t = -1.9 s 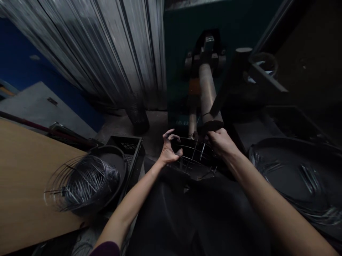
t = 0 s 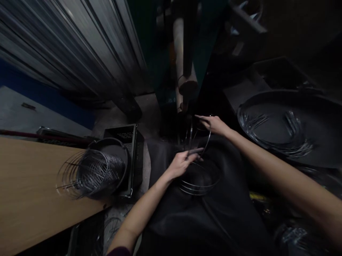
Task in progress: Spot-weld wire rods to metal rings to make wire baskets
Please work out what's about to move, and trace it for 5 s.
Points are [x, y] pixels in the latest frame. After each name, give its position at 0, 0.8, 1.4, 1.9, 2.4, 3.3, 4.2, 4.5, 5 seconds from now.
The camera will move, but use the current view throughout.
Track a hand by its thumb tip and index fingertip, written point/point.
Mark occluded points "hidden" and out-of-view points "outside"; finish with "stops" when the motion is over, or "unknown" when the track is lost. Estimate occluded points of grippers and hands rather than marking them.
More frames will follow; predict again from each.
round wire basket: [198, 174] [194, 175] [195, 169] [190, 141] [184, 127] [184, 127] [187, 131] [197, 140] [199, 169]
U-shaped wire rod: [207, 135] [204, 131] [200, 130] [199, 102] [190, 116] [189, 108] [200, 110] [205, 111] [205, 134]
left hand: [200, 154]/[205, 150] [200, 142]/[207, 140] [186, 174]/[186, 153] [181, 143]/[174, 123] [178, 128]/[166, 108] [176, 124]/[159, 106] [178, 139]/[166, 113] [184, 134]/[188, 129] [173, 138]/[176, 146]
right hand: [196, 121]/[189, 116] [195, 157]/[198, 161] [188, 155]/[194, 152] [187, 115]/[194, 115] [180, 100]/[188, 99] [180, 94]/[191, 96] unknown

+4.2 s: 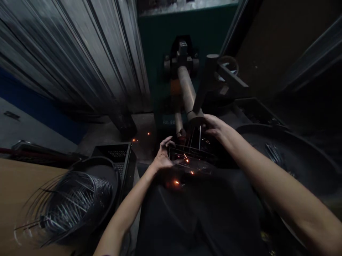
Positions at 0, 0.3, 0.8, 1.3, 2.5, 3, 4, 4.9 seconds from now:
round wire basket: [190, 158] [202, 170] [215, 212] [201, 245] [212, 235] [210, 238] [206, 233] [178, 198]
U-shaped wire rod: [205, 140] [209, 142] [217, 168] [200, 165] [188, 138] [187, 139] [185, 138] [207, 146]
left hand: [181, 165]/[170, 138] [192, 163]/[193, 157] [187, 170]/[187, 178] [185, 166]/[185, 164] [177, 144]/[179, 142] [179, 142]/[178, 142] [175, 142]/[174, 144] [156, 182]/[158, 189]

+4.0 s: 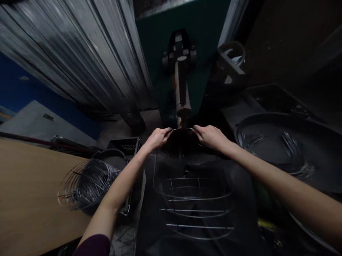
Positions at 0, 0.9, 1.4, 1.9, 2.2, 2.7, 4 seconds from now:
round wire basket: [197, 206] [176, 180] [184, 158] [168, 149] [165, 148] [160, 145] [164, 149]
U-shaped wire rod: [183, 129] [204, 135] [210, 145] [192, 139] [187, 138] [183, 137] [180, 140]
short metal rod: hidden hidden hidden hidden [233, 164] [189, 137] [185, 133]
left hand: [172, 132]/[173, 134] [157, 166]/[158, 171] [164, 145]/[167, 145] [155, 146]/[159, 144] [151, 145]/[155, 143] [147, 143]/[152, 141] [149, 139]/[154, 139]
right hand: [194, 130]/[195, 132] [268, 171]/[258, 162] [301, 207]/[302, 212] [308, 201]/[321, 207] [230, 162]/[232, 161] [187, 137]/[190, 138] [184, 132]/[188, 133]

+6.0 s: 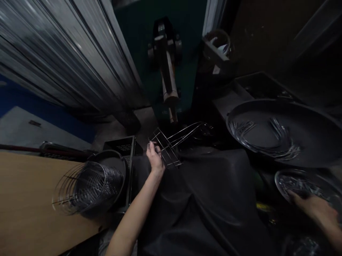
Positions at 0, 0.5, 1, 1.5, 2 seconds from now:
round wire basket: [167, 148] [157, 144] [154, 142] [156, 143] [156, 144]
U-shaped wire rod: [190, 132] [178, 129] [176, 131] [173, 132] [171, 132]
left hand: [152, 140]/[155, 145] [142, 140]/[147, 144] [141, 140]/[146, 143] [142, 138]/[147, 141] [141, 135]/[147, 139]

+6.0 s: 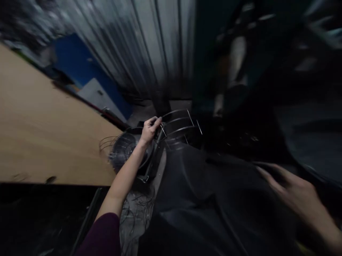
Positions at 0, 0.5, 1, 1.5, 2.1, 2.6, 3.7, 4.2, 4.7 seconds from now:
round wire basket: [181, 129] [229, 162] [231, 160] [228, 161] [229, 160] [233, 141] [225, 126] [221, 127] [220, 129]
U-shaped wire rod: hidden hidden hidden outside [249, 132] [237, 120] [233, 124] [236, 109] [235, 101]
left hand: [161, 118]/[159, 127] [237, 152]/[228, 152] [234, 148]/[229, 147] outside [225, 168]/[222, 144] [220, 143]/[218, 121] [217, 124]/[213, 103] [213, 128]/[209, 107] [213, 157]/[214, 149]

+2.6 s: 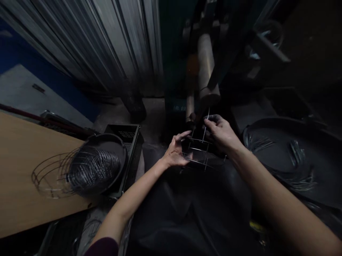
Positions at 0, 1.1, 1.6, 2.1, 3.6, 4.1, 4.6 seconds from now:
round wire basket: [204, 153] [196, 136] [193, 136] [191, 138] [199, 140] [192, 138] [192, 138]
U-shaped wire rod: [206, 127] [203, 130] [205, 116] [203, 108] [199, 128] [191, 126] [189, 128]
U-shaped wire rod: hidden hidden hidden hidden [208, 125] [195, 125] [195, 127]
left hand: [192, 155]/[188, 132] [188, 134]/[183, 111] [184, 139]/[179, 115] [186, 170]/[187, 160] [184, 133]/[177, 113] [178, 130]/[169, 112] [179, 129]/[171, 111]
right hand: [202, 118]/[207, 119] [197, 103]/[204, 106] [231, 108]/[229, 113] [279, 164]/[289, 168] [204, 105]/[208, 111] [196, 103]/[202, 108] [196, 101]/[201, 107]

